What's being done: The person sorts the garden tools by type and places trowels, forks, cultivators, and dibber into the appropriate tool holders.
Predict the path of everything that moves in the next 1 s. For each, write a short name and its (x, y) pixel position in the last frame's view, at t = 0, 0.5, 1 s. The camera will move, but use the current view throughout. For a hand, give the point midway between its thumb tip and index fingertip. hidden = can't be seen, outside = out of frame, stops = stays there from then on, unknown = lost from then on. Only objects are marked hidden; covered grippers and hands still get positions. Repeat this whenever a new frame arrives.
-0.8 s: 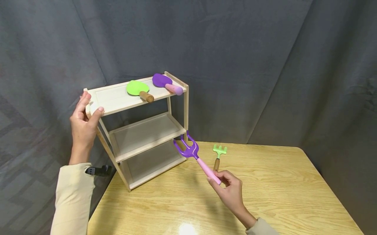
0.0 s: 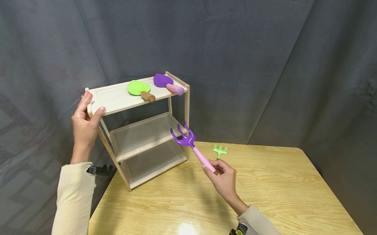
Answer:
purple cultivator with pink handle: (194, 148) (192, 145) (188, 141)
right hand: (208, 168) (205, 163) (201, 158)

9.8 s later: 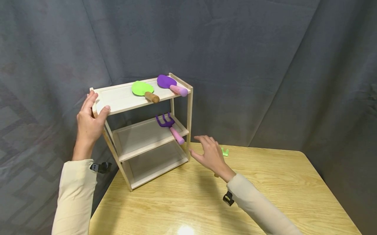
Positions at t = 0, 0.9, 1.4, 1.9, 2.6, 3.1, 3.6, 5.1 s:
right hand: (194, 145) (205, 148) (211, 148) (220, 149) (227, 158) (227, 163) (226, 168) (220, 171)

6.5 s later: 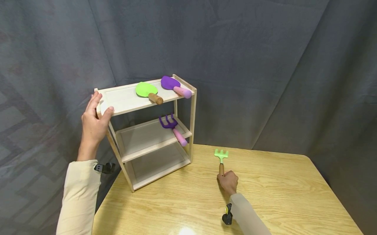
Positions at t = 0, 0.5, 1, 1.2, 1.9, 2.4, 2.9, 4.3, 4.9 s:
green rake with wooden handle: (221, 164) (222, 164) (222, 163) (222, 163) (227, 160) (229, 159) (231, 159) (219, 168) (208, 174)
right hand: (223, 179) (226, 177) (226, 177) (227, 176) (232, 173) (236, 174) (239, 175) (232, 186) (222, 192)

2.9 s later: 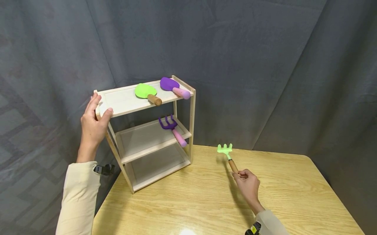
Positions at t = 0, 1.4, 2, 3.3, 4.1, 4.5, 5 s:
green rake with wooden handle: (230, 160) (219, 169) (208, 174) (190, 175) (177, 169) (171, 164) (165, 159)
right hand: (239, 176) (232, 187) (222, 193) (204, 196) (189, 190) (183, 185) (177, 179)

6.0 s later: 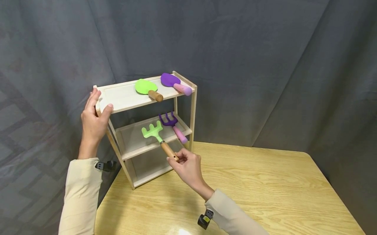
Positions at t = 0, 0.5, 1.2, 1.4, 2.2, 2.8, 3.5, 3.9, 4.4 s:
green rake with wooden handle: (162, 142) (159, 138) (156, 136) (156, 136) (154, 134) stops
right hand: (172, 161) (168, 156) (164, 152) (162, 152) (159, 149) (157, 147) (156, 145) (157, 144) (165, 142)

